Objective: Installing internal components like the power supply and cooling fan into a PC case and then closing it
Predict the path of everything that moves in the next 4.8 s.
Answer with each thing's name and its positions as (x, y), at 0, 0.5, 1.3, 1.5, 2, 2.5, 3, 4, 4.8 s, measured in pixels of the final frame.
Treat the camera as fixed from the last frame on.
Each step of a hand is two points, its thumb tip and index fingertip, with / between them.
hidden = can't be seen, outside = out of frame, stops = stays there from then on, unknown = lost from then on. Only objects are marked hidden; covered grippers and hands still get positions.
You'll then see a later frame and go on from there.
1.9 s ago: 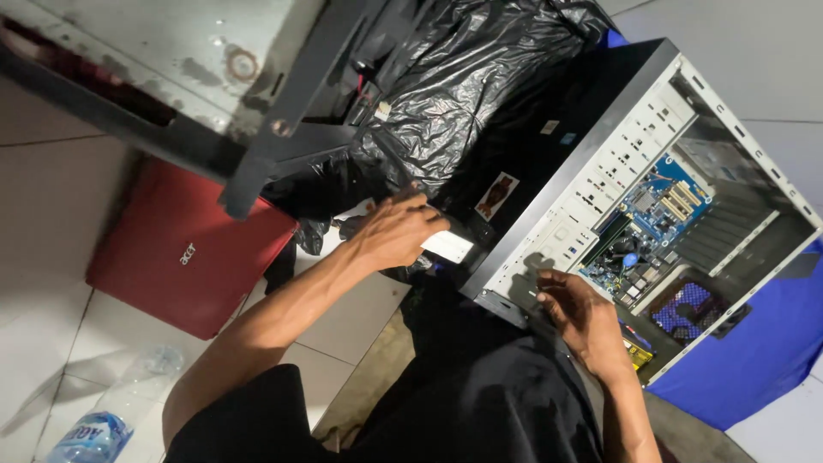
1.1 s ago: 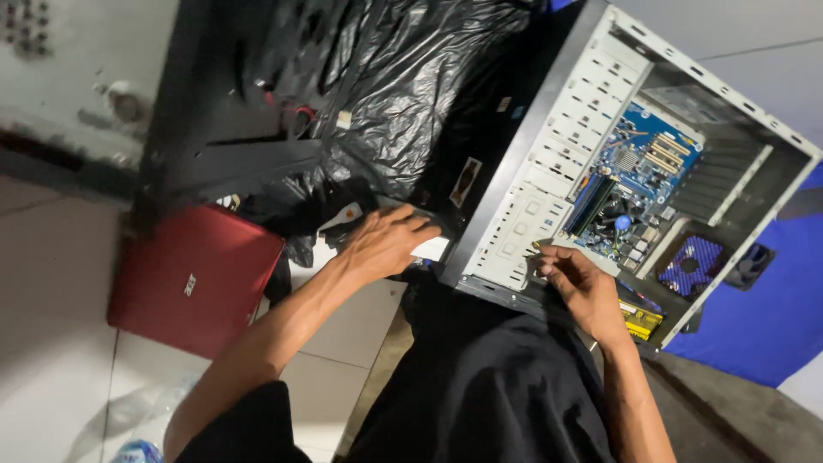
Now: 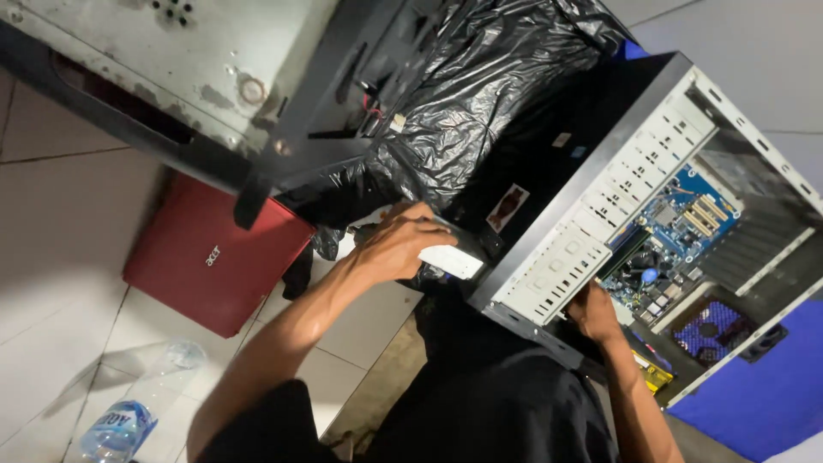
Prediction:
silver optical drive: (441, 251) (426, 225) (395, 207) (412, 229) (453, 243) (471, 250) (468, 249) (473, 269) (470, 260)
left hand: (418, 251)/(454, 244) (393, 242)/(420, 215) (362, 231)/(387, 192) (377, 245)/(403, 217) (420, 248)/(452, 234) (439, 247)/(476, 244) (438, 246)/(472, 237) (462, 275)/(495, 262) (460, 276)/(482, 252)
right hand: (569, 305)/(577, 285) (570, 303)/(580, 292) (589, 309)/(597, 294) (597, 309)/(605, 291) (579, 282)/(578, 273) (560, 288)/(560, 294) (571, 308)/(567, 307) (558, 315)/(563, 312) (560, 321)/(550, 290)

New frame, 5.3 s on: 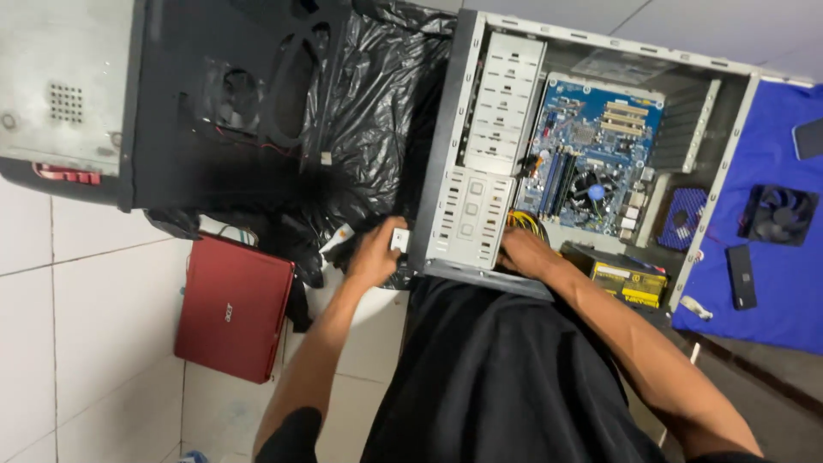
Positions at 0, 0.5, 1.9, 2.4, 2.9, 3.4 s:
left hand: (399, 252)/(407, 228) (401, 258)/(407, 234) (424, 273)/(435, 230) (408, 248)/(412, 229) (415, 244)/(411, 235) (404, 241)/(407, 231)
right hand: (497, 258)/(498, 252) (499, 258)/(503, 257) (517, 270)/(519, 267) (514, 271)/(521, 269) (506, 275)/(505, 262) (500, 277)/(501, 270)

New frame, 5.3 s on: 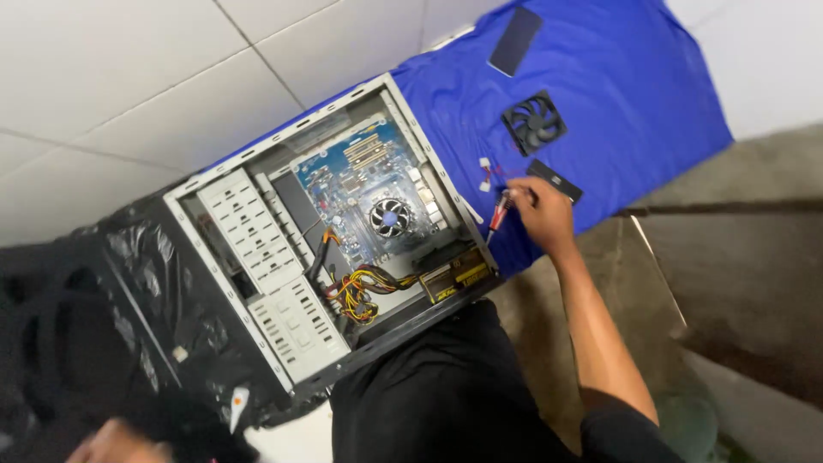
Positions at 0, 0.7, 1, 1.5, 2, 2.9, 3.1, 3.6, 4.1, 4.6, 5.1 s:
open PC case with blue motherboard: (334, 235) (361, 226) (360, 217) (368, 203) (332, 232) (324, 222) stops
black drive bay cover: (557, 181) (557, 181) (557, 181) (557, 181) (557, 181) (557, 181) (542, 172) (455, 179) (198, 395) (234, 373) (288, 340)
left hand: (141, 400)/(144, 401) (271, 354)/(284, 353) (274, 353)/(293, 360) (264, 379)/(269, 359) (277, 363)/(289, 359) (264, 378)/(258, 373) (235, 380)/(214, 367) (348, 318)/(335, 298) (193, 397)/(174, 383) (259, 367)/(235, 353) (298, 323)/(300, 314)
right hand: (510, 191)/(505, 184) (461, 216)/(466, 201) (468, 209)/(478, 206) (491, 190)/(509, 200) (440, 244)/(435, 242) (480, 205)/(468, 186) (547, 186)/(559, 159) (453, 212)/(471, 190) (228, 411)/(197, 396) (225, 394)/(209, 386) (259, 369)/(256, 356)

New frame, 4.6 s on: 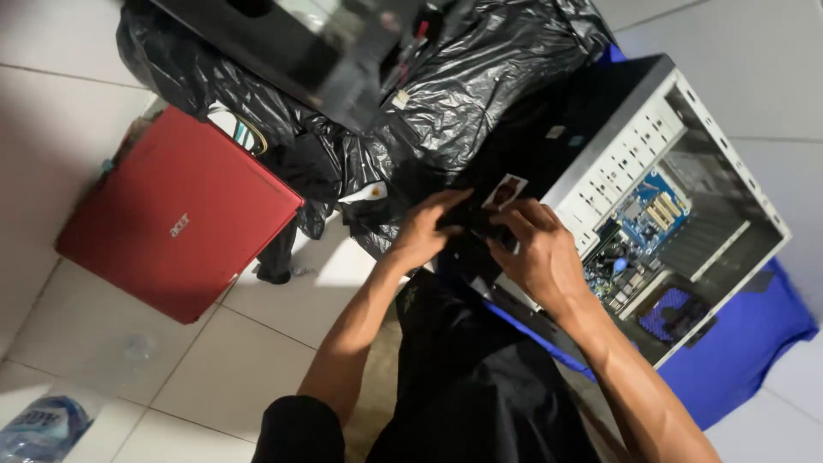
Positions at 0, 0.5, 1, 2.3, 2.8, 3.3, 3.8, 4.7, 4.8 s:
black cooling fan: (759, 282) (759, 282) (759, 282) (759, 282) (793, 354) outside outside (659, 282) (656, 288)
left hand: (471, 232)/(471, 196) (468, 217)/(471, 210) (475, 214)/(475, 204) (389, 253)/(396, 201) (733, 317)/(718, 273) outside outside (707, 286)/(696, 282) (713, 297)/(702, 284)
right hand: (490, 243)/(493, 221) (490, 245)/(493, 230) (491, 250)/(494, 236) (695, 355)/(717, 357) (761, 350)/outside outside (799, 449)/outside (656, 369)/(660, 361) (642, 363)/(652, 351)

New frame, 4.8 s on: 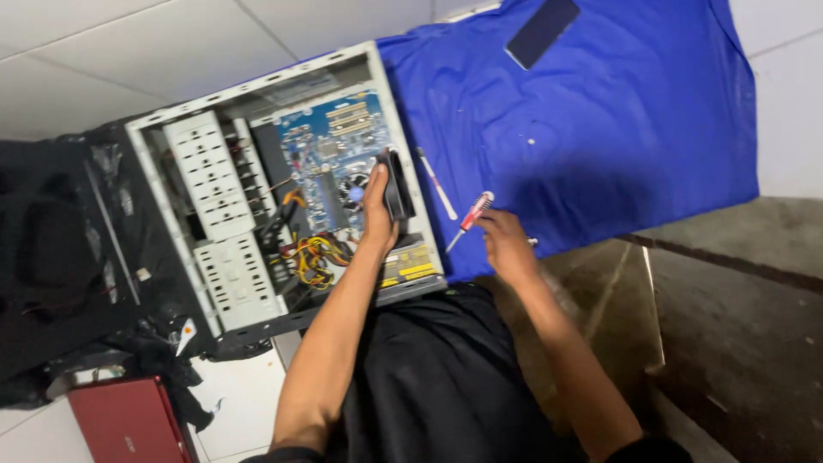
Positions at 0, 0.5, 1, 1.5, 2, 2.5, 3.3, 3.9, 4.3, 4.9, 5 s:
black cooling fan: (395, 186) (403, 188) (400, 198) (403, 197) (392, 203) (399, 202) (402, 192) (399, 195) stops
red-handled screwdriver: (472, 217) (480, 221) (517, 211) (458, 199) (469, 144) (475, 159) (447, 201) (449, 202) (450, 206) (460, 186) (487, 185)
left hand: (382, 166)/(388, 156) (389, 158)/(405, 161) (385, 172)/(392, 179) (394, 180)/(396, 177) (393, 193)/(386, 186) (404, 198)/(395, 190) (412, 204)/(402, 189) (413, 217)/(396, 189) stops
right hand: (483, 237)/(472, 223) (493, 219)/(488, 213) (505, 217)/(508, 212) (452, 204)/(464, 201) (471, 154)/(478, 150) (454, 169)/(452, 165) (426, 212)/(428, 206) (426, 213)/(429, 203) (431, 213)/(433, 204) (452, 213)/(457, 183) (480, 209)/(483, 168)

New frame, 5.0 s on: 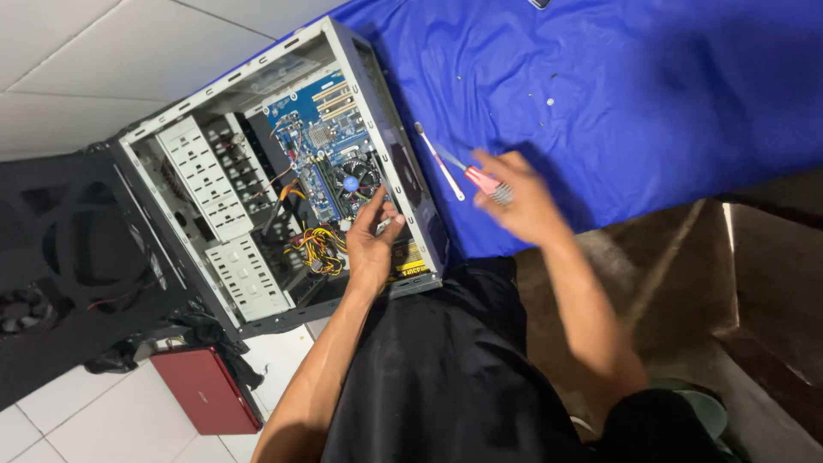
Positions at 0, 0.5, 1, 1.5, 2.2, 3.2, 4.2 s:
red-handled screwdriver: (480, 177) (483, 194) (478, 196) (472, 186) (471, 196) stops
left hand: (402, 219)/(381, 188) (412, 223)/(384, 189) (413, 224)/(384, 190) (416, 224)/(386, 191) (417, 223)/(389, 196) stops
right hand: (473, 206)/(473, 159) (490, 201)/(489, 185) (489, 192)/(483, 186) (476, 162)/(471, 162) (483, 192)/(480, 182) stops

